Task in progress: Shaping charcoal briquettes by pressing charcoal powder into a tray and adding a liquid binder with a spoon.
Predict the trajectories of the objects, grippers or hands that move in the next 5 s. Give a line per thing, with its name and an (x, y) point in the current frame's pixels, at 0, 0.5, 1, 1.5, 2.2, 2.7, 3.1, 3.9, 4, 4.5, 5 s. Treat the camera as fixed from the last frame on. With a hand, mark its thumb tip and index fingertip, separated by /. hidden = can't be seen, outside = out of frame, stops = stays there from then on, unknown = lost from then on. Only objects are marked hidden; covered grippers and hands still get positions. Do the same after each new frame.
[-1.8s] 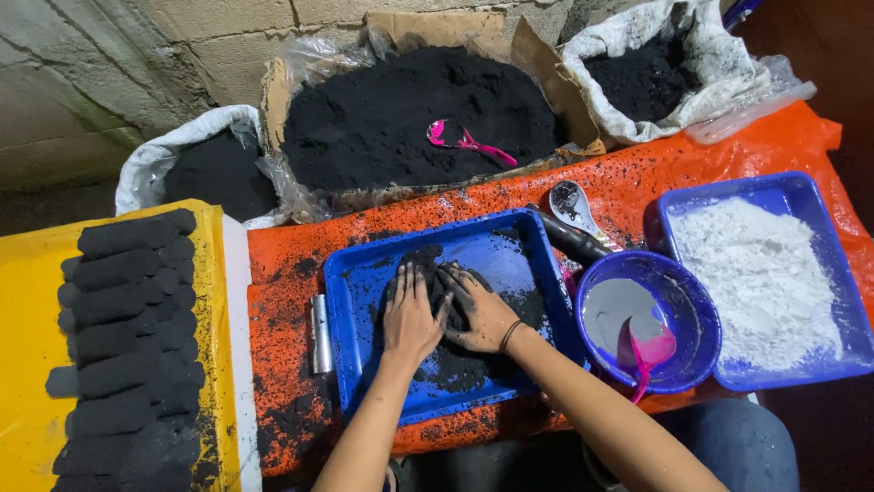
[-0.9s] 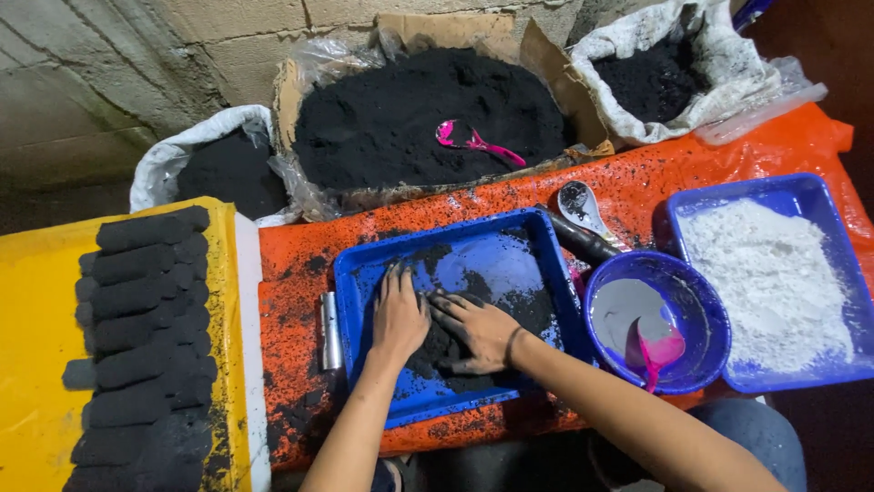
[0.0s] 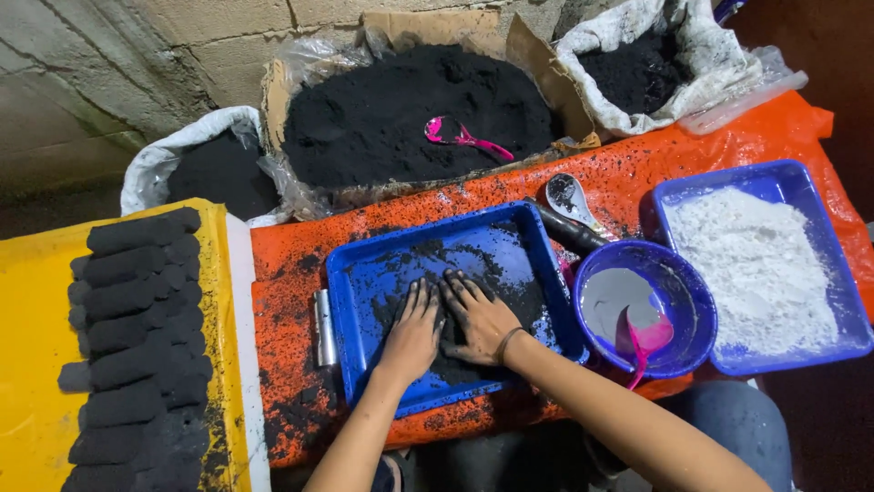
damp black charcoal mixture: (451, 321) (457, 311) (453, 308) (462, 306) (465, 305) (445, 325) (450, 311) (457, 313) (458, 311) (465, 313) (465, 313)
left hand: (440, 321)/(436, 288) (429, 280)/(405, 259) (435, 285)/(416, 263) (494, 328)/(489, 275) (458, 327)/(455, 281) (435, 292)/(423, 271) (425, 277)/(417, 260) (456, 288)/(454, 271) (456, 288)/(452, 272) (442, 302)/(445, 285) (437, 296)/(435, 290)
right hand: (438, 351)/(441, 289) (428, 343)/(417, 298) (456, 328)/(453, 274) (516, 308)/(509, 276) (468, 331)/(486, 261) (443, 377)/(428, 312) (444, 302)/(439, 291) (475, 299)/(477, 291) (470, 297)/(473, 286) (502, 293)/(501, 289) (491, 304)/(493, 297)

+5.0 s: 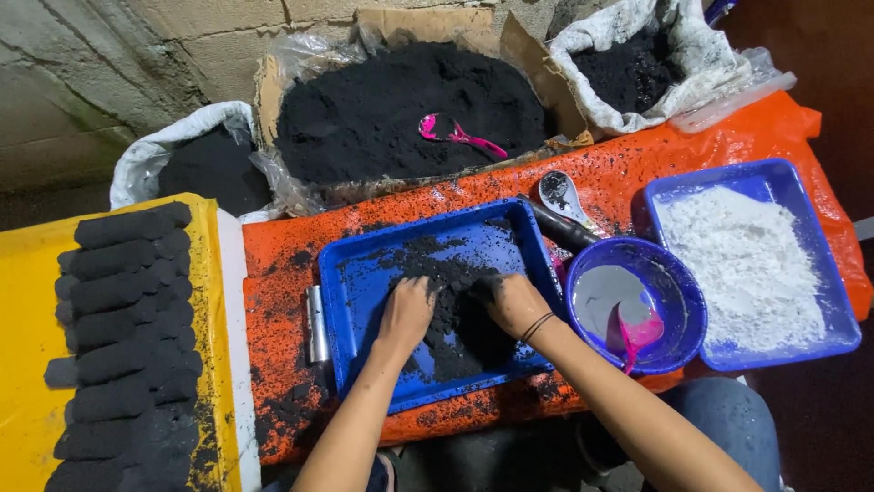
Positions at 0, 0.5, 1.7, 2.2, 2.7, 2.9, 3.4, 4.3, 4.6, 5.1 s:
left hand: (430, 293)/(428, 286) (428, 295)/(428, 292) (434, 316)/(433, 293) (428, 308)/(426, 282) (444, 303)/(439, 275) (437, 301)/(440, 287) (419, 304)/(419, 281) (403, 294)/(405, 276) (399, 287)/(394, 269) (397, 296)/(392, 283)
right hand: (483, 301)/(485, 294) (475, 314)/(471, 307) (456, 305)/(457, 301) (455, 289)/(450, 277) (480, 288)/(478, 282) (488, 291)/(489, 288) (490, 287)/(491, 282) (465, 271)/(466, 263) (430, 293)/(423, 265) (453, 290)/(454, 293)

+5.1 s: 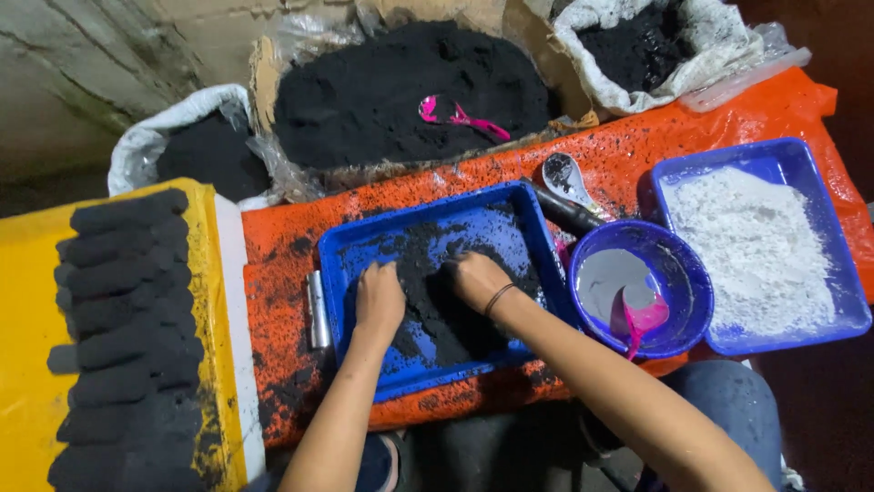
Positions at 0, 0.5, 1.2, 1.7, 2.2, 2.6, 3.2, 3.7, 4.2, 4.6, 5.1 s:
damp black charcoal mixture: (444, 295) (456, 291) (456, 294) (449, 293) (454, 299) (464, 300) (461, 297) (462, 292) (458, 295) (454, 291) (449, 293)
left hand: (398, 283)/(393, 269) (391, 292)/(388, 280) (408, 286)/(406, 280) (417, 295)/(409, 276) (425, 307)/(422, 288) (424, 294)/(423, 280) (423, 319)/(432, 301) (418, 306)/(420, 280) (422, 298)/(421, 282) (421, 282)/(408, 257) (429, 273)/(409, 253)
right hand: (455, 276)/(456, 279) (471, 345)/(472, 349) (484, 267)/(486, 260) (447, 274)/(446, 254) (457, 268)/(457, 262) (499, 267)/(496, 259) (481, 297)/(480, 296) (489, 272)/(487, 270) (493, 286)/(494, 279) (458, 325)/(480, 251) (421, 334)/(414, 284)

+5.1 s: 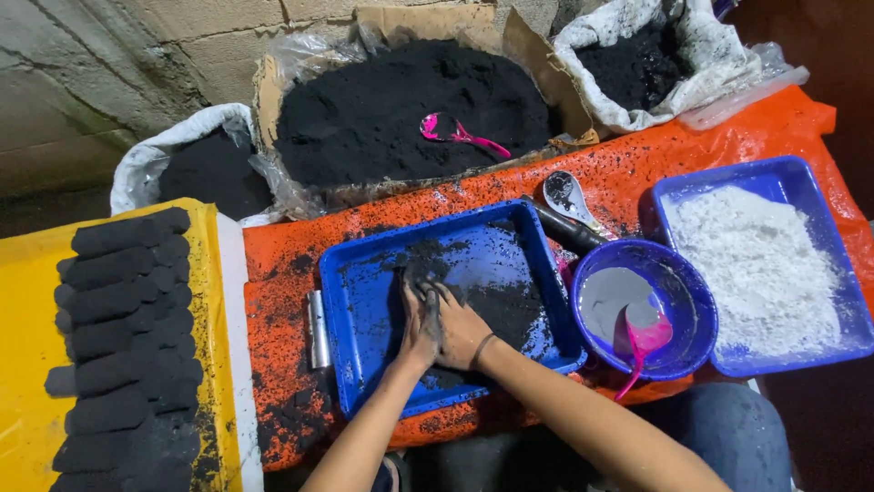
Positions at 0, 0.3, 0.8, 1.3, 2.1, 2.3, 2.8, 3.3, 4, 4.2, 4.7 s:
blue tray of white powder: (765, 265) (765, 265) (765, 265) (765, 265) (765, 265) (765, 265) (765, 265) (763, 266) (749, 302) stops
round purple bowl: (643, 309) (643, 309) (643, 309) (643, 309) (625, 294) (620, 293) (601, 296) stops
blue mixing tray: (449, 309) (449, 309) (449, 309) (449, 309) (446, 309) (441, 311) (426, 318) (419, 321) stops
damp black charcoal mixture: (451, 312) (451, 320) (464, 320) (486, 321) (477, 314) (472, 316) (457, 319) stops
left hand: (430, 292)/(410, 271) (441, 293)/(417, 272) (465, 286)/(442, 266) (488, 320)/(473, 284) (485, 317)/(469, 291) (477, 318)/(460, 293) (453, 335)/(441, 300) (453, 331)/(440, 298) (449, 331)/(435, 298) (444, 333)/(432, 295) (440, 334)/(433, 297)
right hand: (422, 353)/(415, 301) (447, 311)/(447, 302) (473, 319)/(460, 302) (510, 293)/(502, 281) (676, 331)/(697, 329) (679, 332)/(703, 328) (772, 293)/(775, 309) (802, 355)/(831, 342) (803, 391)/(826, 381) (802, 393)/(823, 386) (849, 398)/outside

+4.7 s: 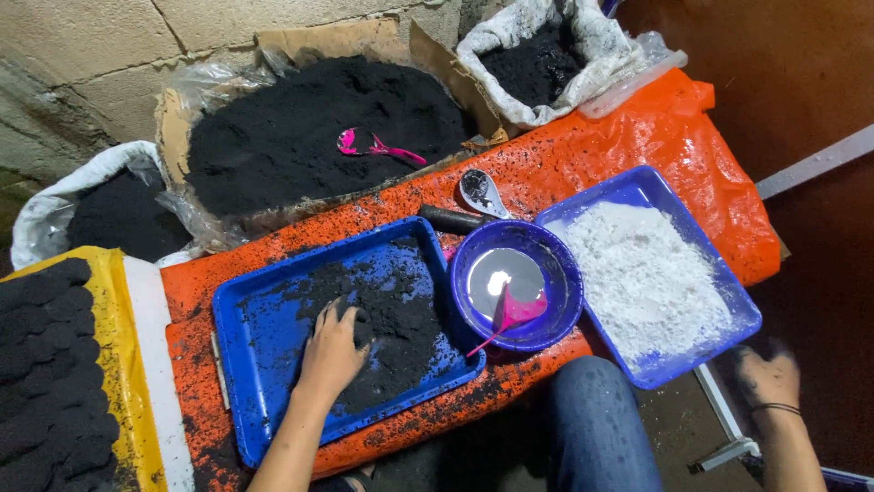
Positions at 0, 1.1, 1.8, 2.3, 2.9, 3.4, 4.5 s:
damp black charcoal mixture: (380, 333) (355, 328) (355, 338) (362, 333) (369, 332) (361, 335) (352, 343)
left hand: (368, 346)/(357, 311) (360, 324)/(332, 301) (337, 314)/(321, 293) (351, 328)/(350, 304) (339, 341)/(335, 314) (345, 318)/(329, 311) (306, 306)/(309, 296)
right hand: (740, 345)/(766, 337) (362, 376)/(343, 298) (355, 323)/(361, 306) (378, 323)/(371, 306) (392, 305)/(395, 299) (381, 293)/(382, 292) (344, 408)/(326, 345)

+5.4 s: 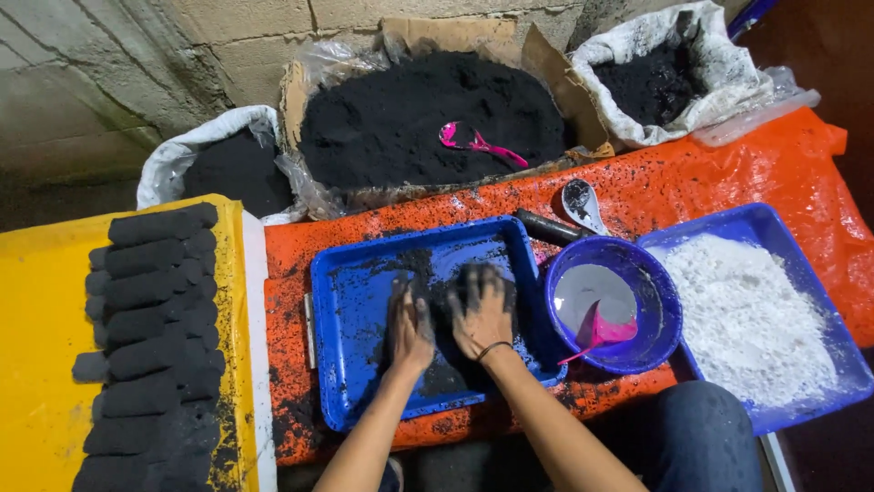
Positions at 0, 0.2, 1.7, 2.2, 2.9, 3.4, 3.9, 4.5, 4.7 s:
damp black charcoal mixture: (445, 325) (438, 313) (437, 311) (447, 320) (442, 316) (444, 313) (440, 319) (431, 310) (428, 315)
left hand: (421, 297)/(414, 282) (415, 273)/(409, 260) (416, 281)/(398, 271) (422, 280)/(410, 273) (420, 281)/(399, 272) (436, 290)/(417, 262) (416, 298)/(406, 286) (428, 301)/(404, 280) (411, 287)/(401, 274)
right hand: (447, 298)/(466, 269) (423, 339)/(425, 280) (426, 312)/(416, 291) (436, 331)/(456, 281) (435, 318)/(442, 305) (421, 306)/(420, 270) (442, 355)/(462, 292) (419, 353)/(418, 296) (420, 329)/(413, 305)

